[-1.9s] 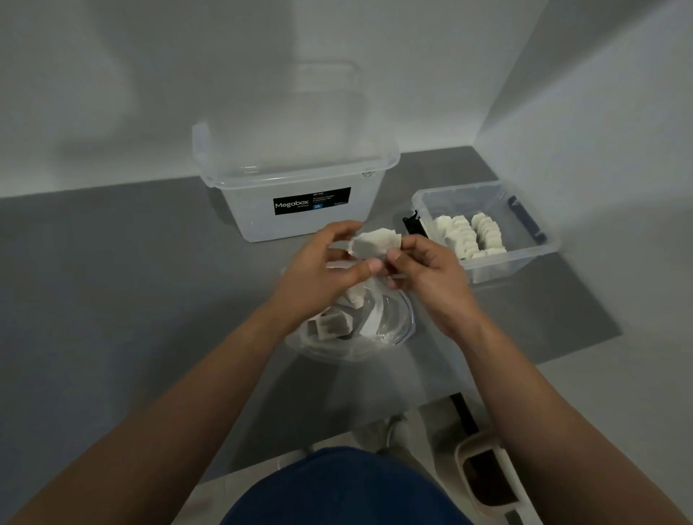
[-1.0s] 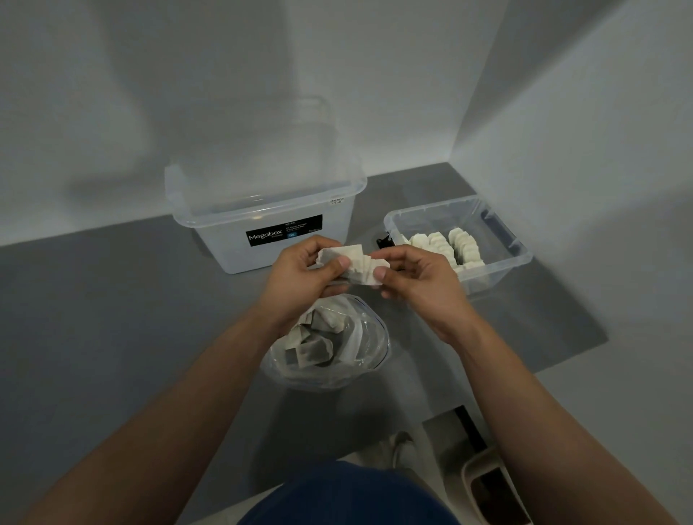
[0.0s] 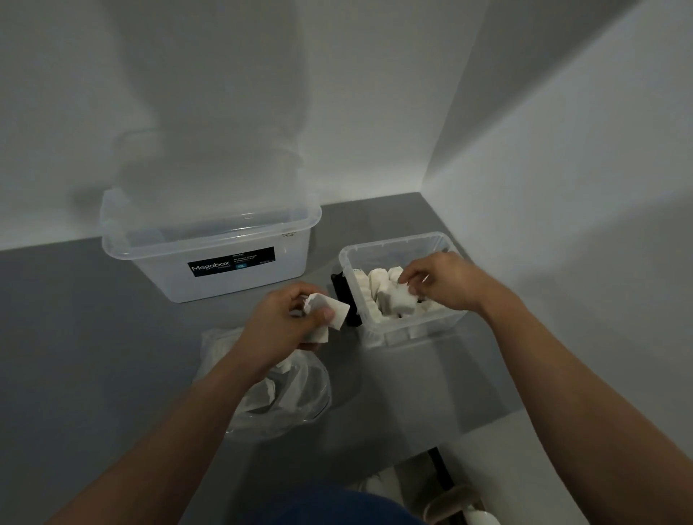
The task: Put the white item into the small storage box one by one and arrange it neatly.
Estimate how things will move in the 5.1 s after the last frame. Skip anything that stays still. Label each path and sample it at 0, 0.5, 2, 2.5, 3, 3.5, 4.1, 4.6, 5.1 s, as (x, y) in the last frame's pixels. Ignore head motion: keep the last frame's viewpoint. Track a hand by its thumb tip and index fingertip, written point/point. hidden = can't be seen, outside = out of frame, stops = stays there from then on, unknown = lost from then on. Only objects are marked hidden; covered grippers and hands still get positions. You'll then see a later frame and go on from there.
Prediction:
white tea bag: (328, 310) (345, 288) (404, 266) (396, 307) (397, 307) (397, 307) hidden hidden hidden
white tea bag: (317, 330) (332, 310) (354, 279) (342, 280) (350, 274) (389, 274) (395, 309) stops
left hand: (329, 310)/(327, 302) (345, 289)/(345, 284) (368, 278)/(374, 273) (343, 269)/(357, 267) (367, 290)/(366, 275) (396, 290)/(397, 280) (386, 324)/(359, 269) (358, 313)/(341, 276) (242, 385)/(230, 373)
right hand: (417, 285)/(404, 284) (392, 295)/(389, 294) (415, 258)/(410, 253) (397, 301)/(394, 298) (394, 260)/(391, 263) (399, 264)/(396, 260) (399, 303)/(396, 302) (400, 274)/(398, 271) (272, 391)/(265, 395)

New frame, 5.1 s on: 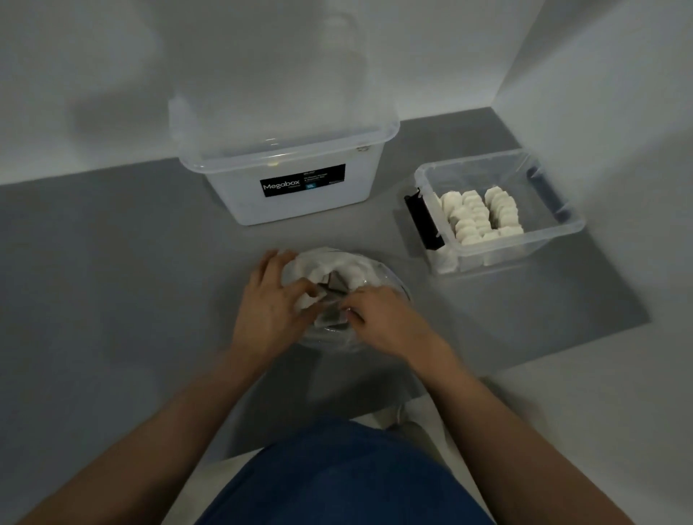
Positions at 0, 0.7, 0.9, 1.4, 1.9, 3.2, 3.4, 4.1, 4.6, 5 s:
white tea bag: hidden hidden (343, 304) (334, 262) (352, 244) (485, 201) (478, 204) (501, 195) (501, 195) hidden
white tea bag: hidden hidden hidden (316, 309) (329, 243) (423, 189) (425, 190) (461, 189) (503, 181) (481, 207)
left hand: (319, 304)/(307, 293) (318, 313)/(319, 271) (327, 316)/(322, 267) (345, 273)/(362, 267) (358, 259)/(357, 240) (438, 209)/(436, 187) (441, 211)/(441, 193) (465, 209)/(462, 194) (475, 241)/(438, 185) (471, 241)/(435, 185)
right hand: (349, 310)/(340, 314) (345, 310)/(347, 302) (353, 302)/(348, 293) (341, 262)/(332, 246) (365, 239)/(360, 226) (502, 184)/(493, 192) (493, 188)/(486, 193) (494, 159)/(482, 147) (514, 168)/(507, 170) (493, 193)/(485, 203)

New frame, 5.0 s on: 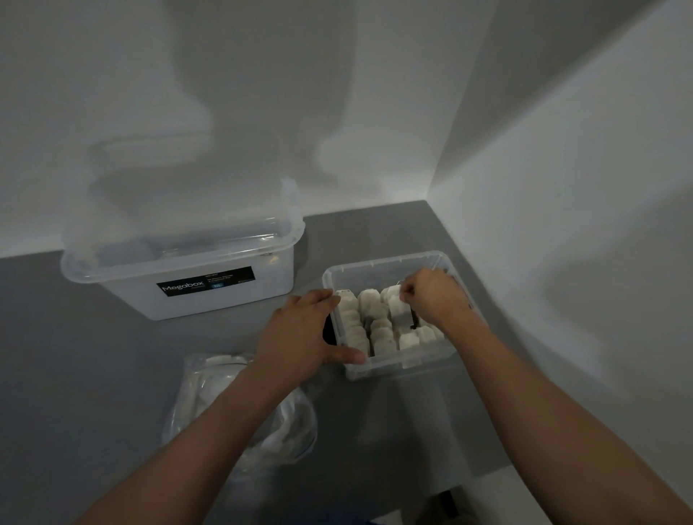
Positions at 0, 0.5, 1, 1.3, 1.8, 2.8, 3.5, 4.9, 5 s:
white tea bag: hidden hidden hidden hidden hidden (205, 380) (211, 332) (405, 316) (402, 317)
white tea bag: hidden hidden hidden hidden hidden (160, 372) (203, 337) (350, 312) (358, 321)
left hand: (365, 355)/(339, 289) (323, 350)/(312, 316) (215, 436)/(208, 400) (189, 420)/(203, 367) (195, 421)/(204, 389) (154, 360)/(151, 365) (192, 329)/(212, 325) (352, 323)/(354, 311) (360, 331)/(360, 323)
right hand: (410, 291)/(404, 300) (404, 290)/(406, 288) (238, 420)/(230, 414) (260, 409)/(251, 378) (219, 433)/(217, 411) (238, 383)/(236, 380) (232, 349)/(232, 345) (414, 306)/(409, 307) (410, 307)/(405, 307)

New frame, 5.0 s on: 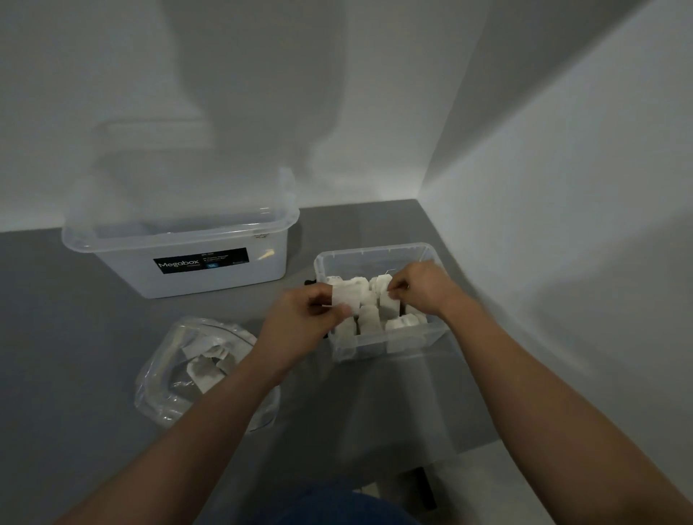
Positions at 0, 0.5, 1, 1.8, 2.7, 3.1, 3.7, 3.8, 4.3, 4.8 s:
white tea bag: (346, 299) (355, 297) (400, 277) (391, 311) (377, 313) stops
white tea bag: hidden hidden hidden hidden hidden hidden hidden hidden (178, 383) (152, 358)
left hand: (348, 308)/(349, 301) (355, 311)/(347, 298) (369, 331)/(365, 313) (363, 333)/(364, 325) (174, 391)/(191, 363) (178, 374)/(188, 333) (183, 409)/(177, 335) (182, 413)/(181, 344) (171, 410)/(172, 353) (157, 371)/(162, 342)
right hand: (396, 294)/(392, 295) (385, 263)/(379, 258) (410, 266)/(402, 267) (396, 294)/(400, 298) (224, 389)/(221, 377) (231, 384)/(225, 367) (179, 393)/(190, 384) (179, 386)/(183, 371) (190, 378)/(186, 378) (163, 354)/(164, 349)

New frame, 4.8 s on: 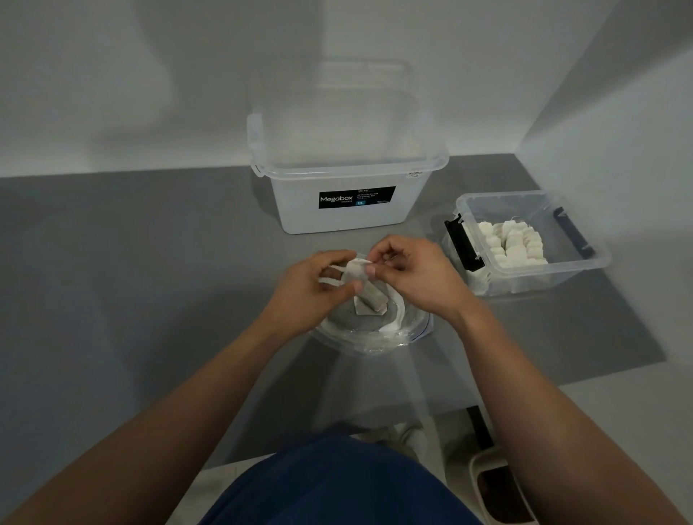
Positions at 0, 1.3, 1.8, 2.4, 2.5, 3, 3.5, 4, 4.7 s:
white tea bag: (355, 272) (351, 271) (333, 251) (404, 232) (415, 229) (472, 191) (558, 184) (556, 197) (501, 204)
white tea bag: (370, 300) (361, 300) (380, 265) (419, 227) (432, 225) (526, 207) (580, 179) (587, 193) (544, 226)
left hand: (359, 283)/(358, 260) (353, 282)/(354, 263) (338, 259)/(342, 251) (413, 245)/(416, 235) (425, 243)/(426, 232) (480, 196)/(481, 196) (579, 196)/(585, 181) (574, 203)/(579, 196) (519, 215)/(520, 203)
right hand: (367, 269)/(370, 264) (364, 297)/(368, 290) (386, 272)/(383, 265) (432, 236)/(424, 224) (446, 223)/(443, 199) (531, 210)/(540, 204) (586, 194)/(565, 193) (610, 182)/(602, 175) (556, 213)/(549, 217)

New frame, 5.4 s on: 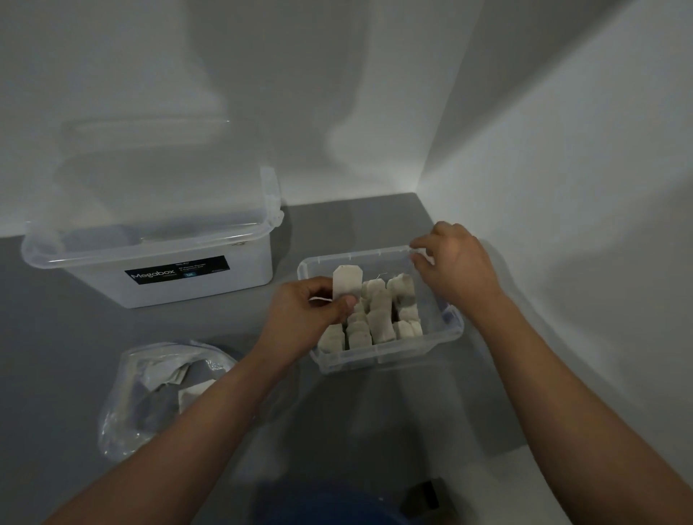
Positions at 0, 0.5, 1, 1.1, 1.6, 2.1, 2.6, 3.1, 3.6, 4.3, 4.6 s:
white tea bag: (346, 283) (389, 284) (410, 297) (408, 298) (406, 300) stops
white tea bag: (196, 396) (196, 396) (196, 396) (196, 396) (197, 396) (198, 396) (200, 393) (185, 383) (161, 359) (254, 310) (401, 273)
left hand: (351, 300)/(352, 291) (379, 310)/(371, 290) (365, 344)/(366, 336) (365, 345)/(366, 337) (249, 347)/(251, 333) (144, 421)/(146, 414) (173, 405)/(178, 384) (173, 390)/(188, 368) (161, 374)/(169, 365) (243, 355)/(244, 329) (332, 354)/(330, 329)
right hand: (416, 253)/(414, 246) (401, 269)/(396, 266) (415, 281)/(415, 284) (413, 279)/(414, 280) (388, 290)/(386, 281) (210, 392)/(208, 389) (213, 396)/(207, 387) (199, 383)/(195, 377) (148, 350)/(143, 333) (270, 302)/(269, 296) (423, 266)/(417, 264)

